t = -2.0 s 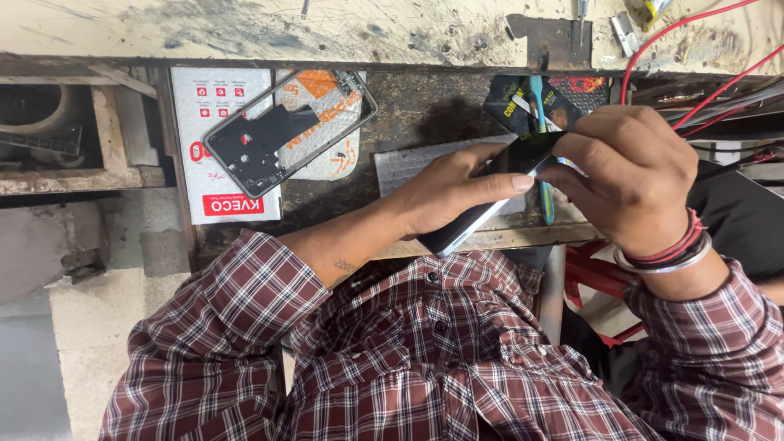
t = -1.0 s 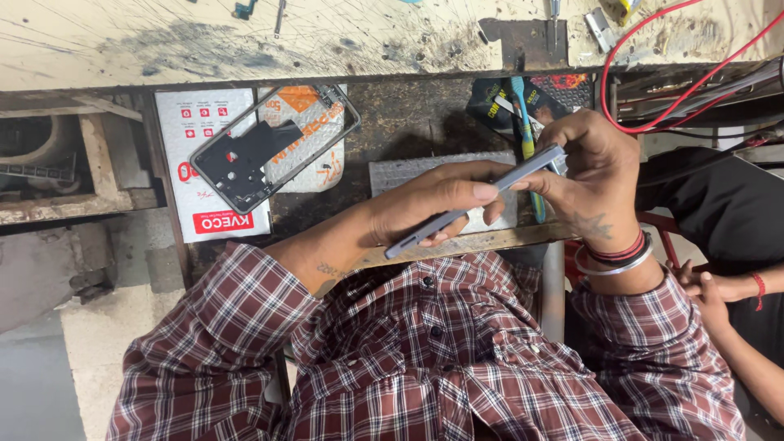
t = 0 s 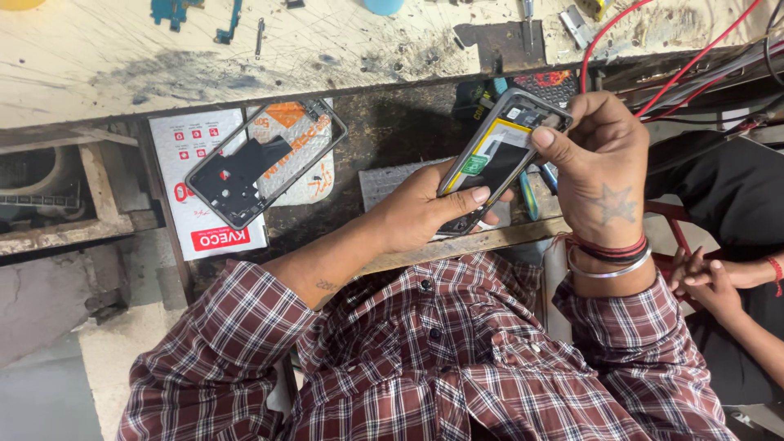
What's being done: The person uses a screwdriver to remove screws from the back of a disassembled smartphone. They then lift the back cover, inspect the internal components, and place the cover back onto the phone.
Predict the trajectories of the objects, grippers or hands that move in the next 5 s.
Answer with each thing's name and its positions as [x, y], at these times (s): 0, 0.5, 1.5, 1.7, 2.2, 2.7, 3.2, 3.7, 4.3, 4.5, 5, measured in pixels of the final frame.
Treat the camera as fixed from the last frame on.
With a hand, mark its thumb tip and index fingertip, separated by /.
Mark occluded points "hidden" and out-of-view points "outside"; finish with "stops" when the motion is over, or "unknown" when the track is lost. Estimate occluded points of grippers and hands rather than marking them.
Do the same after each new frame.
smartphone body with yellow-edged battery: [496, 159] [493, 152] [472, 139] [468, 137] [459, 133] [455, 136] [447, 134] [434, 135] [422, 129] [422, 129] [433, 121]
phone midframe with silver-blue rim: [496, 159] [493, 152] [472, 139] [468, 137] [459, 133] [455, 136] [447, 134] [434, 135] [422, 129] [422, 129] [433, 121]
thin black sheet: [500, 164] [494, 158] [474, 145] [471, 143] [464, 141] [461, 144] [454, 143] [444, 144] [434, 141] [434, 141] [445, 134]
left hand: [485, 194]/[504, 176] [482, 183]/[492, 150] [463, 171]/[471, 156] [462, 170]/[468, 156] [458, 167]/[464, 148] [458, 170]/[462, 154] [454, 172]/[456, 152] [447, 174]/[448, 156] [445, 171]/[446, 145] [450, 171]/[460, 149] [429, 191]/[455, 150]
right hand: [540, 132]/[566, 117] [505, 158]/[523, 150] [460, 196]/[481, 189] [463, 196]/[481, 194] [457, 209]/[479, 192] [459, 207]/[478, 195] [455, 212]/[474, 195] [452, 207]/[479, 190] [458, 201]/[475, 186] [454, 202]/[460, 184] [474, 190]/[472, 184]

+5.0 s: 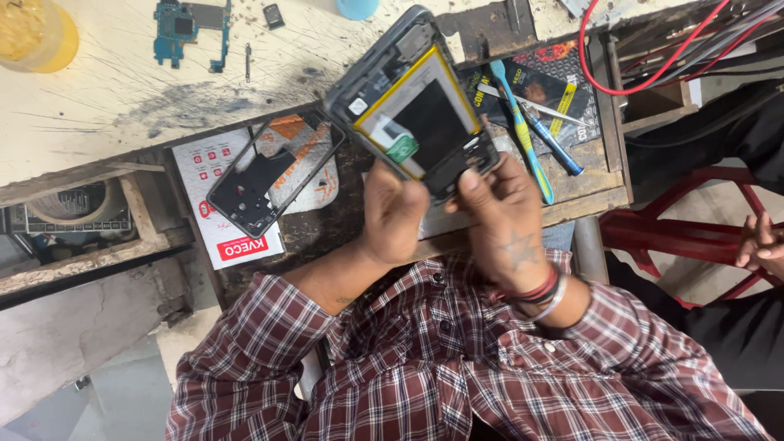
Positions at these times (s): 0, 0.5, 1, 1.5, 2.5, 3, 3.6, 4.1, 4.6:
smartphone body with yellow-edged battery: [416, 111] [477, 216] [474, 269] [471, 271] [459, 269] [459, 265] [454, 257] [432, 206] [430, 197]
phone midframe with silver-blue rim: [416, 111] [477, 216] [474, 269] [471, 271] [460, 268] [461, 269] [460, 261] [430, 193] [430, 185]
thin black sheet: [430, 123] [474, 224] [469, 281] [463, 284] [451, 283] [451, 283] [449, 274] [438, 216] [438, 205]
left hand: [414, 180]/[443, 137] [396, 211]/[481, 209] [436, 265]/[488, 257] [432, 267]/[479, 254] [420, 262]/[472, 258] [416, 264]/[461, 258] [416, 257]/[469, 247] [412, 223]/[431, 162] [440, 225]/[423, 149]
right hand: [466, 175]/[466, 168] [542, 173]/[559, 146] [505, 248]/[524, 200] [516, 247]/[533, 214] [482, 256]/[499, 235] [481, 264]/[496, 248] [493, 251]/[507, 210] [455, 290]/[458, 253] [466, 280]/[475, 261]

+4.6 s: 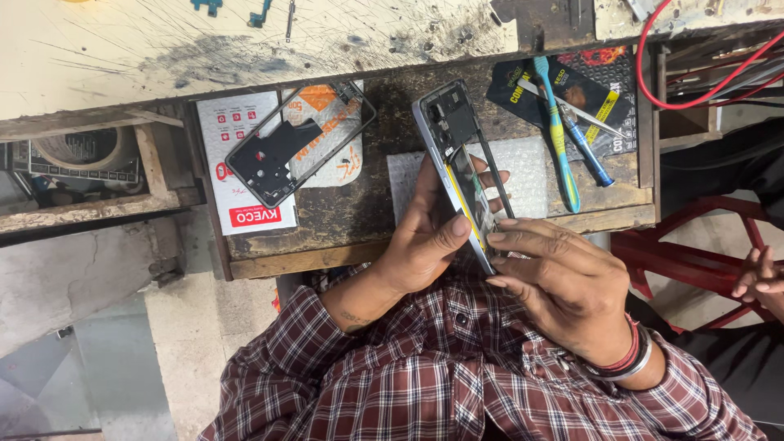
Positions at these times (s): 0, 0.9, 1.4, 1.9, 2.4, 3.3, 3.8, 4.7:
smartphone body with yellow-edged battery: [461, 191] [457, 196] [456, 198] [455, 201] [447, 199] [468, 202] stops
phone midframe with silver-blue rim: [463, 178] [459, 182] [465, 182] [464, 182] [462, 182] [492, 229] [481, 219] hidden
thin black sheet: [468, 200] hidden hidden hidden hidden hidden hidden [468, 218]
left hand: [469, 221]/[457, 139] [470, 231]/[445, 137] [472, 246]/[439, 135] [471, 238]/[438, 135] [476, 235]/[403, 110] [468, 200]/[433, 119] [462, 188]/[437, 122] [463, 189]/[441, 119]
right hand: [488, 282]/[501, 264] [489, 283]/[508, 264] [496, 280]/[516, 263] [499, 277]/[512, 257] [505, 277]/[516, 256] [473, 274]/[471, 256] [436, 297]/[448, 248] outside

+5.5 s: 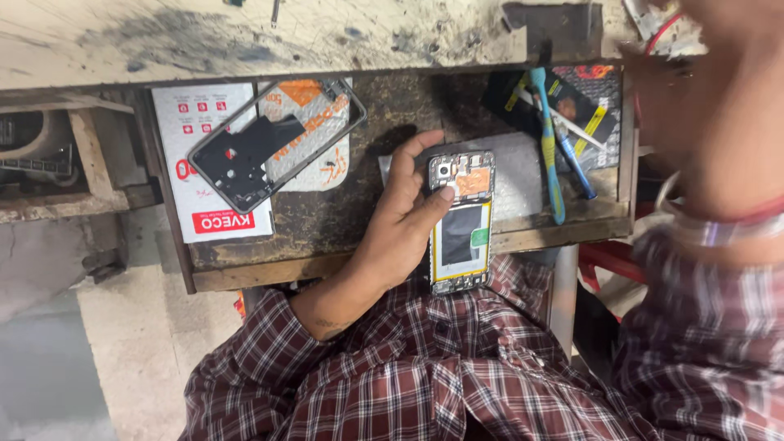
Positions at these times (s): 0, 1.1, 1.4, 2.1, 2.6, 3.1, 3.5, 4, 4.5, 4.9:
smartphone body with yellow-edged battery: [461, 220] [465, 223] [465, 222] [468, 228] [471, 225] [480, 215] [483, 221] [469, 209] [434, 192] [431, 183]
thin black sheet: [461, 234] [463, 243] [467, 250] [477, 284] [483, 272] [485, 281] [520, 300] [544, 363] hidden hidden
left hand: [453, 192]/[442, 136] [457, 194]/[448, 142] [456, 193]/[447, 141] [460, 198]/[458, 146] [470, 205]/[465, 156] [476, 223]/[489, 169] [480, 235]/[492, 171] [466, 224]/[472, 162] [436, 201]/[440, 139] [434, 192]/[434, 128]
right hand: [574, 117]/[583, 76] [480, 222]/[484, 215] [498, 254]/[496, 251] [502, 286]/[509, 284] [522, 258]/[521, 255] [526, 275]/[527, 274] [561, 287]/[560, 286] [579, 330]/[572, 333] outside outside

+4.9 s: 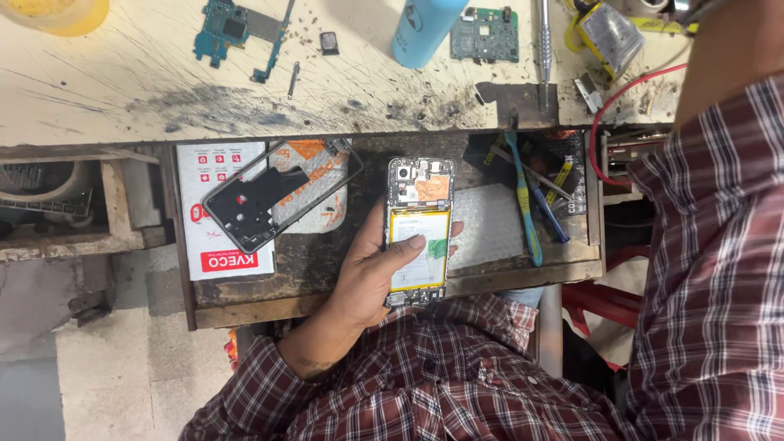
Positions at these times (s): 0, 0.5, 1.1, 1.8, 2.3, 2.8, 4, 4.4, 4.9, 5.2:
smartphone body with yellow-edged battery: [418, 232] [432, 237] [440, 243] [444, 247] [422, 239] [423, 249] [412, 249] stops
left hand: [421, 239]/[421, 184] [412, 244]/[430, 194] [419, 246]/[440, 205] [419, 245]/[444, 209] [380, 229]/[436, 207] [382, 250]/[429, 215] [359, 246]/[418, 214] [356, 242]/[421, 217] [356, 241]/[425, 222] [358, 242]/[429, 225]
right hand: [579, 62]/[599, 41] [503, 231]/[507, 218] [469, 227]/[474, 216] [473, 236]/[485, 222] [467, 300]/[471, 287] [465, 302]/[468, 288] [475, 306]/[471, 298] [473, 320]/[467, 308] [472, 332]/[471, 316] [473, 334]/[468, 311]

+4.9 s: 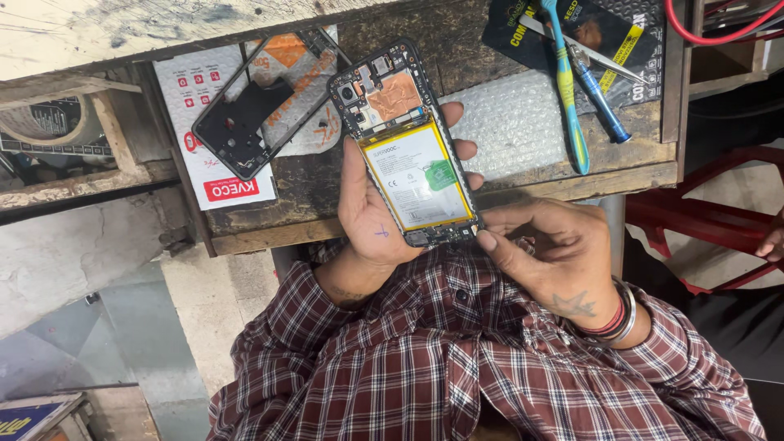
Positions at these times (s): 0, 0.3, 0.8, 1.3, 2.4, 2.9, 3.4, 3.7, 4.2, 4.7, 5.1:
smartphone body with yellow-edged battery: [408, 145] [410, 146] [435, 175] [463, 222] [474, 215] [477, 215] stops
left hand: [345, 140]/[422, 109] [349, 141]/[429, 113] [435, 181]/[409, 104] [456, 203]/[497, 156] [470, 216]/[512, 179] [473, 220]/[507, 172] [476, 220]/[508, 172] [476, 221]/[511, 174] [477, 222]/[512, 177] stops
right hand: [485, 238]/[485, 221] [486, 240]/[482, 215] [461, 262]/[475, 215] [497, 197]/[503, 160] [513, 200]/[504, 177] [515, 203]/[504, 181] [514, 205]/[506, 182] [515, 208]/[507, 185] stops

